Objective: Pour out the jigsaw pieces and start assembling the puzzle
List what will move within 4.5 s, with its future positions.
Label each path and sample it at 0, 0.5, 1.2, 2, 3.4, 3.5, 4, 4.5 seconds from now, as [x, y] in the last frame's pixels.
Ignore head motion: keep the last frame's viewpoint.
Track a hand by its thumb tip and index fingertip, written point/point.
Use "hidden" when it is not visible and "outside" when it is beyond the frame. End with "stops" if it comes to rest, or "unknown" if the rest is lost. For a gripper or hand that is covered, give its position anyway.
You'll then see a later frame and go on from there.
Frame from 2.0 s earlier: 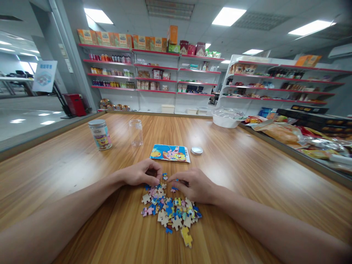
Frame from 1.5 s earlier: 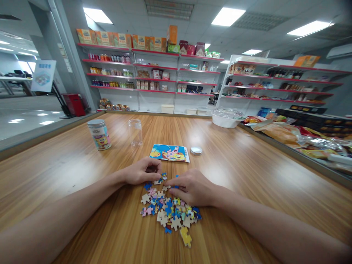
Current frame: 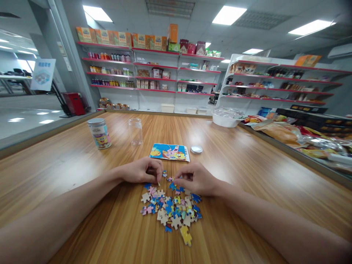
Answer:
left hand: [161, 184]/[160, 184] [163, 187]/[169, 182] [164, 181]/[169, 182] [167, 183]/[165, 187] [162, 204]/[162, 194] [162, 204]/[162, 195] [163, 207]/[165, 198] [164, 203]/[163, 200]
right hand: [175, 184]/[176, 186] [187, 192]/[185, 189] [183, 185]/[185, 182] [181, 189]/[171, 190] [168, 211]/[169, 204] [169, 211]/[169, 205] [170, 210]/[171, 208] [169, 218]/[173, 211]

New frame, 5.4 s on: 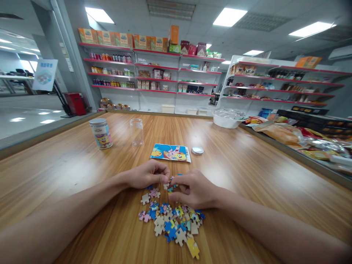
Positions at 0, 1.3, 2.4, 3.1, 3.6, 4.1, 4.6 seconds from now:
yellow-green jigsaw piece: hidden hidden [166, 207] [166, 198] [167, 192] [170, 195] [170, 195]
left hand: [172, 182]/[165, 183] [171, 187]/[169, 187] [164, 199]/[170, 187] [164, 205]/[162, 197] [167, 191]/[163, 191] [169, 175]/[160, 176] [167, 172]/[171, 172]
right hand: [171, 197]/[174, 194] [178, 177]/[172, 174] [170, 212]/[166, 205] [170, 197]/[170, 198] [171, 188]/[171, 192] [172, 182]/[174, 187] [180, 173]/[182, 177]

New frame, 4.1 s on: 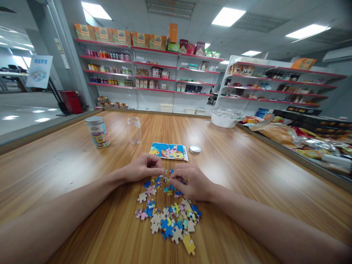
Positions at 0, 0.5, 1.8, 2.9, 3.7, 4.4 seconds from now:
left hand: [166, 173]/[158, 174] [165, 170]/[168, 170] [164, 176]/[165, 176] [169, 180]/[169, 180] [167, 188]/[168, 191] [168, 171]/[166, 173]
right hand: [170, 180]/[171, 185] [178, 171]/[179, 175] [181, 200]/[180, 193] [182, 193]/[177, 189] [179, 191]/[175, 187] [181, 189]/[174, 193]

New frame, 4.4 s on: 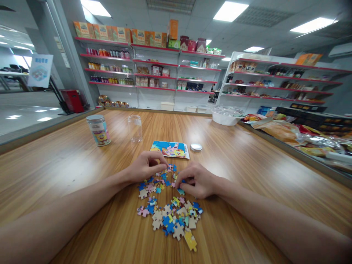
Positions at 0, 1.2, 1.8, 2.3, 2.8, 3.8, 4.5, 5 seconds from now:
left hand: [169, 169]/[167, 171] [146, 202]/[149, 189] [144, 205]/[145, 192] [143, 200]/[141, 191] [157, 188]/[156, 187] [160, 186]/[155, 181] [156, 179]/[156, 179] [164, 168]/[158, 170]
right hand: [182, 187]/[175, 191] [162, 194]/[161, 190] [162, 189]/[166, 191] [164, 184]/[164, 186] [181, 155]/[180, 163] [176, 174]/[170, 176] [167, 209]/[163, 210] [170, 185]/[173, 186]

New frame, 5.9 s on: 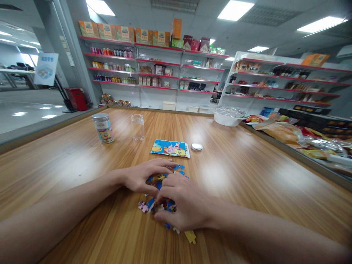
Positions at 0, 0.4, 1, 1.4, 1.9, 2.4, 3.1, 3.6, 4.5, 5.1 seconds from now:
blue and purple jigsaw piece: [147, 221] [147, 221] [147, 221] [147, 221] [147, 221] [147, 221] [147, 221] [146, 228] [152, 232] [152, 232]
left hand: [161, 197]/[178, 178] [155, 205]/[177, 181] [158, 193]/[168, 184] [155, 190]/[166, 182] [153, 179]/[165, 172] [154, 179]/[165, 171] [156, 181]/[166, 174] [157, 181]/[167, 175] [164, 209]/[184, 203] [165, 211]/[183, 203]
right hand: [156, 219]/[158, 208] [161, 215]/[163, 211] [162, 198]/[164, 199] [163, 190]/[165, 192] [152, 207]/[150, 201] [152, 207]/[152, 203] [155, 205]/[159, 206] [146, 235]/[153, 228] [206, 212]/[199, 201] [203, 215]/[195, 203]

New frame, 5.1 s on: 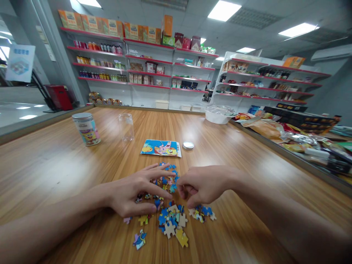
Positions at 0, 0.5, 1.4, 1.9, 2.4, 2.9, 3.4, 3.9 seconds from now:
left hand: [154, 214]/[174, 205] [155, 224]/[173, 217] [160, 190]/[170, 190] [167, 165]/[165, 166] [169, 171]/[168, 173] [167, 185]/[173, 183] [165, 207]/[181, 193] [166, 207]/[182, 191]
right hand: [193, 215]/[186, 203] [191, 216]/[187, 211] [190, 217]/[185, 205] [184, 204]/[187, 203] unknown

